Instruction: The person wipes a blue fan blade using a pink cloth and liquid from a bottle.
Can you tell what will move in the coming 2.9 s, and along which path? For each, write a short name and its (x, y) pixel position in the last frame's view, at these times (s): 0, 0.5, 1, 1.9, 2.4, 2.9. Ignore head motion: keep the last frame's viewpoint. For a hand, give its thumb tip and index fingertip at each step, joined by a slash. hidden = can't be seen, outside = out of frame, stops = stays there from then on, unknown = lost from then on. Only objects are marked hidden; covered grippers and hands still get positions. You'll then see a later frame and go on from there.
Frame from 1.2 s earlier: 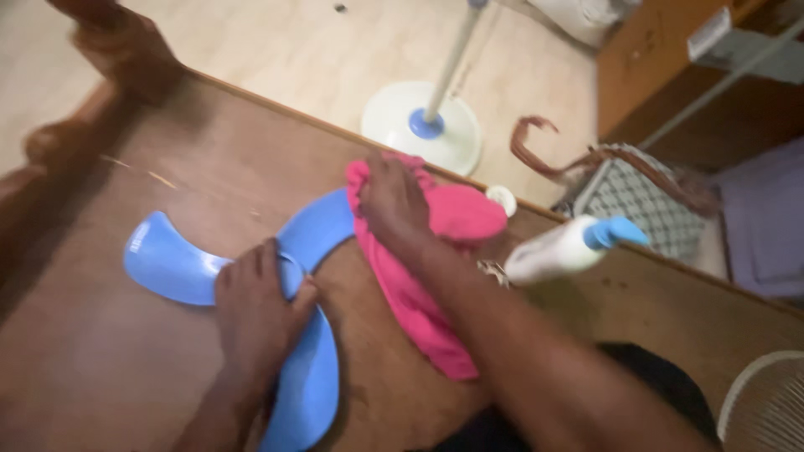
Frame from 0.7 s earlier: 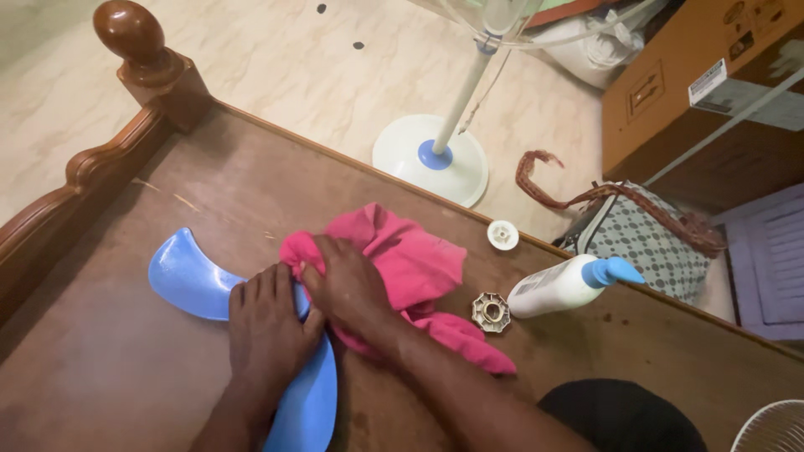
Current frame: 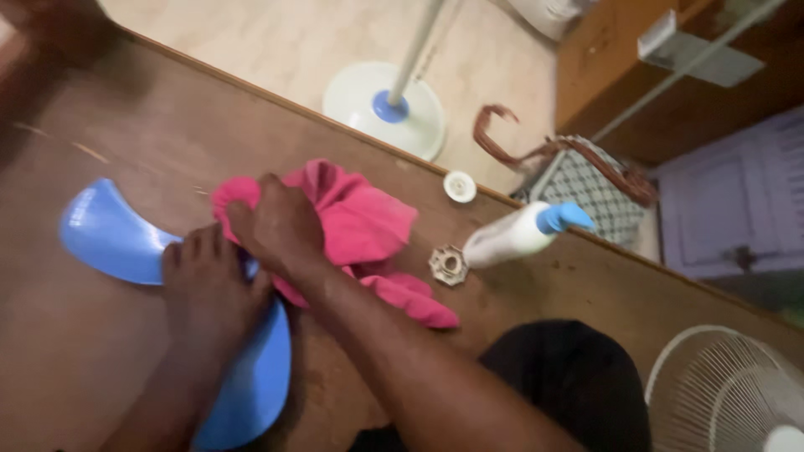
pink cloth: (337, 239) (395, 245) (409, 275) (389, 250) (368, 263) (381, 269)
right hand: (247, 205)/(269, 193) (336, 185)/(348, 167) (368, 223)/(385, 214) (333, 194)/(351, 187) (313, 196)/(329, 181) (300, 213)/(312, 204)

